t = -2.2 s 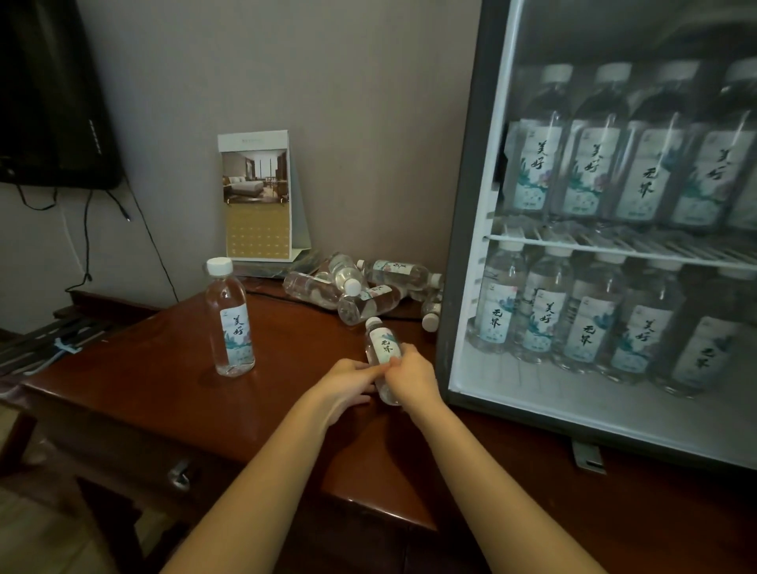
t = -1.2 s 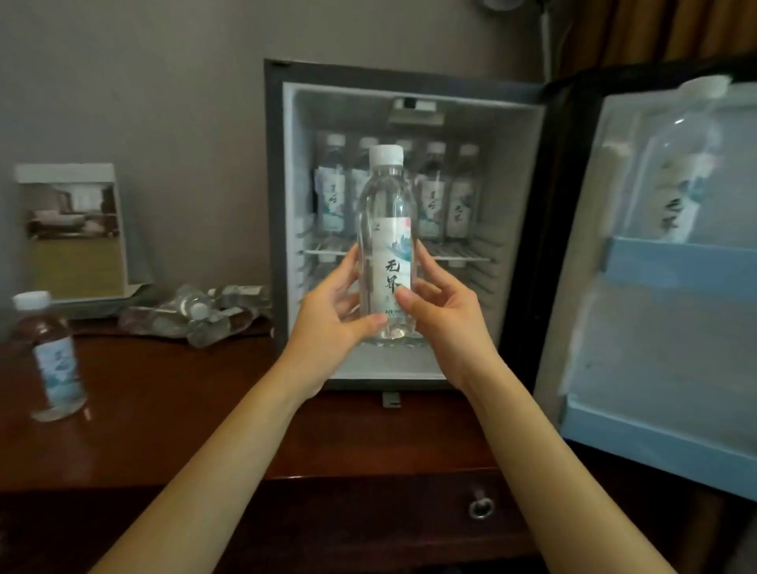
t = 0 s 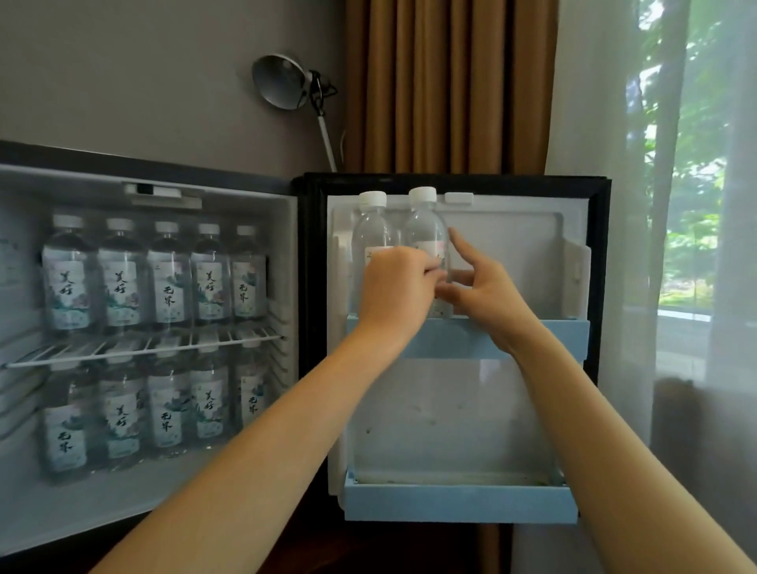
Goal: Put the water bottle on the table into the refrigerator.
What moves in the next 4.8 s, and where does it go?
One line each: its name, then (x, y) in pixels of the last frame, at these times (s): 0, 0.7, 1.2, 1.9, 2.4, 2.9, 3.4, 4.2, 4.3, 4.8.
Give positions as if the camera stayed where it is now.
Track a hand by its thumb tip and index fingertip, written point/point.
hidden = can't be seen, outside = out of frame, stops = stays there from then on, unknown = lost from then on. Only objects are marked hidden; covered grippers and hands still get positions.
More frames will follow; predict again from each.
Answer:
clear water bottle with white cap and 无界 label: outside outside outside outside outside outside outside outside outside (83, 354)
left hand: (436, 264)/(430, 284) (360, 261)/(367, 257) (190, 350)/(201, 339) outside outside outside outside outside outside (99, 410)/(103, 351)
right hand: (429, 281)/(449, 222) (424, 296)/(459, 226) (268, 350)/(263, 337) outside outside outside outside outside outside (121, 397)/(126, 344)

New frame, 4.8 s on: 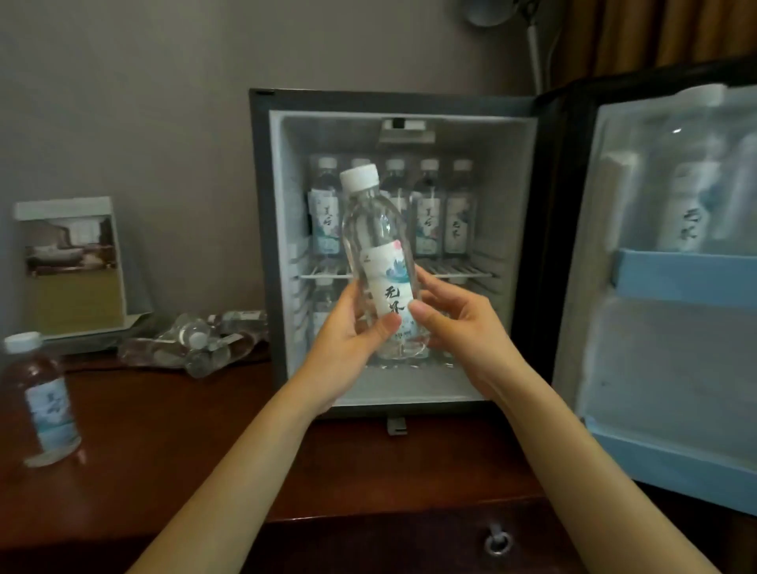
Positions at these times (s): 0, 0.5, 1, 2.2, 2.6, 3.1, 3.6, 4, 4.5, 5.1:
clear water bottle with white cap and 无界 label: (386, 265) outside outside outside outside outside stops
left hand: (405, 312)/(392, 266) outside outside outside outside (619, 212)/(620, 188) (311, 329)/(316, 317) (182, 390)/(188, 375) (174, 372)/(176, 357) (172, 365)/(172, 350)
right hand: (408, 306)/(406, 262) outside outside outside outside (723, 236)/(731, 209) (371, 355)/(366, 354) (229, 402)/(222, 399) (208, 375)/(222, 355) (186, 327)/(213, 332)

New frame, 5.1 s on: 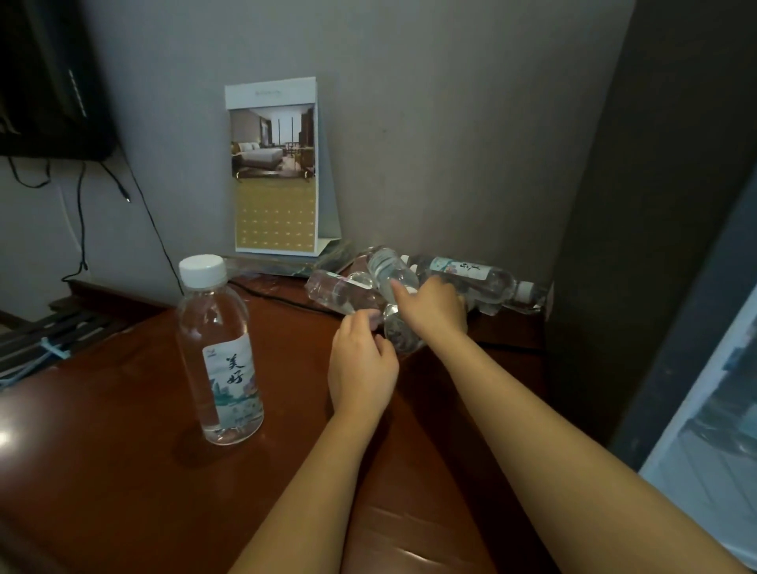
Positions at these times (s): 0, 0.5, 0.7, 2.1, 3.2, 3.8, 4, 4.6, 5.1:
clear water bottle with white cap and 无界 label: (392, 273) (413, 283) (415, 285) (474, 438) hidden hidden hidden hidden hidden
left hand: (377, 332)/(378, 308) (390, 342)/(366, 290) (414, 344)/(375, 285) (476, 539)/(480, 464) unknown
right hand: (397, 276)/(425, 288) (425, 287)/(446, 281) (438, 215)/(457, 226) (439, 416)/(477, 349) unknown

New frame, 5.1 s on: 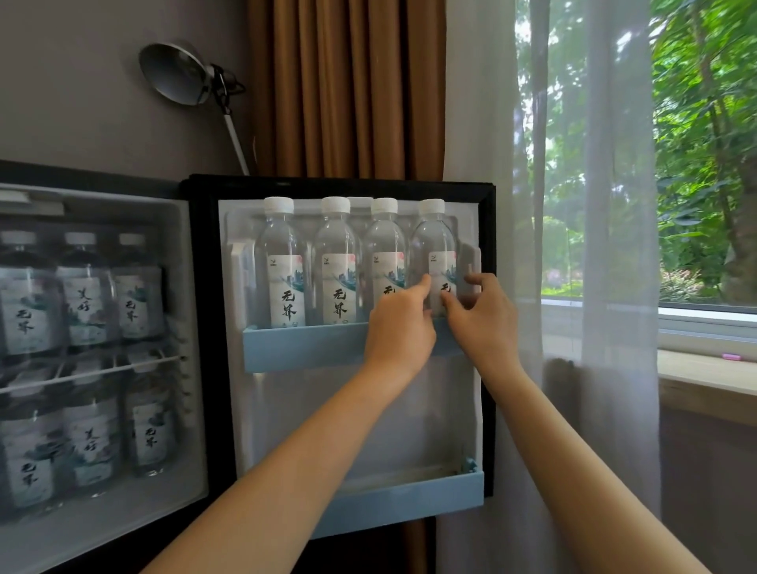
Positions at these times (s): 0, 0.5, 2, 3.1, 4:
right hand: (445, 289)/(465, 275) (446, 287)/(469, 274) outside unknown

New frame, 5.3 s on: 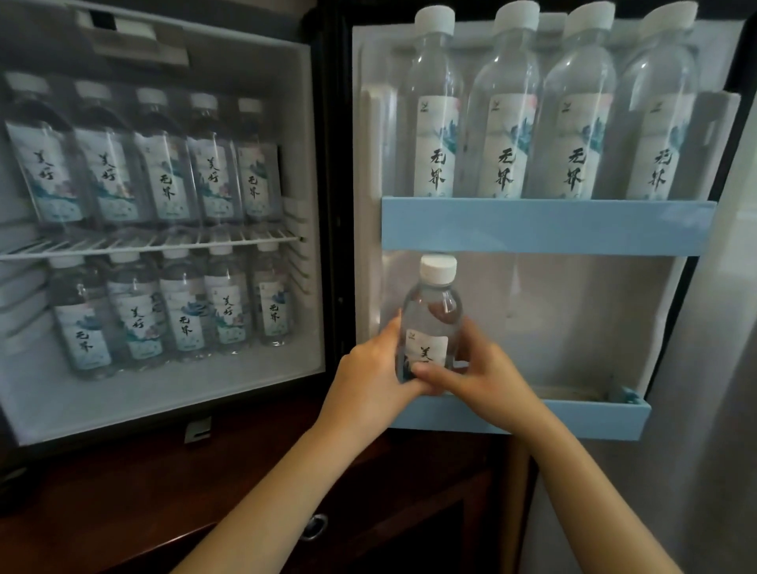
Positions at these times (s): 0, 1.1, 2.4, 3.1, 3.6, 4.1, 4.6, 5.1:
clear water bottle with white cap and 美好 label: (429, 331) (410, 327) stops
left hand: (450, 379)/(422, 312) (273, 375)/(285, 342) outside outside outside outside outside outside
right hand: (412, 365)/(425, 323) (411, 342)/(410, 336) outside outside outside outside outside outside

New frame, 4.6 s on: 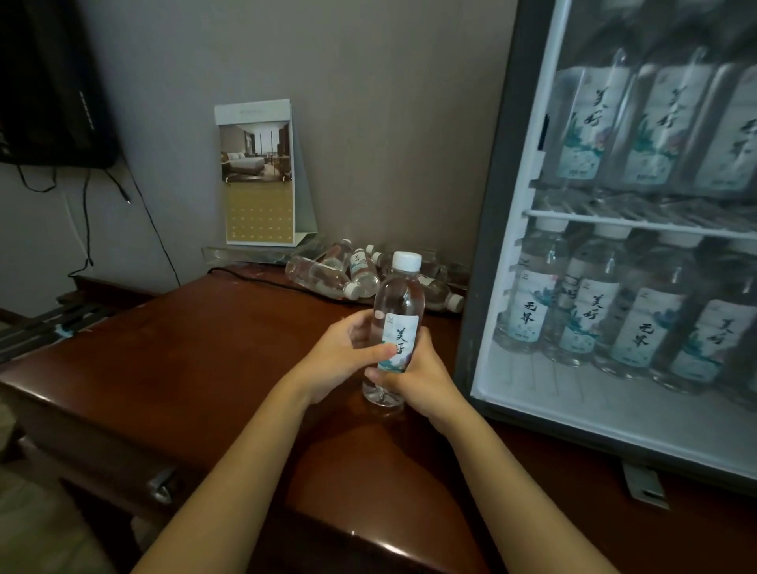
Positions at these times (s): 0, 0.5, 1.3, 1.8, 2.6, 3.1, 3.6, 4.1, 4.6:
clear water bottle with white cap and 美好 label: (395, 330) (522, 416) hidden hidden hidden hidden hidden hidden hidden
left hand: (398, 352)/(399, 319) (499, 425)/(515, 381) unknown
right hand: (364, 374)/(394, 324) (477, 464)/(497, 384) unknown

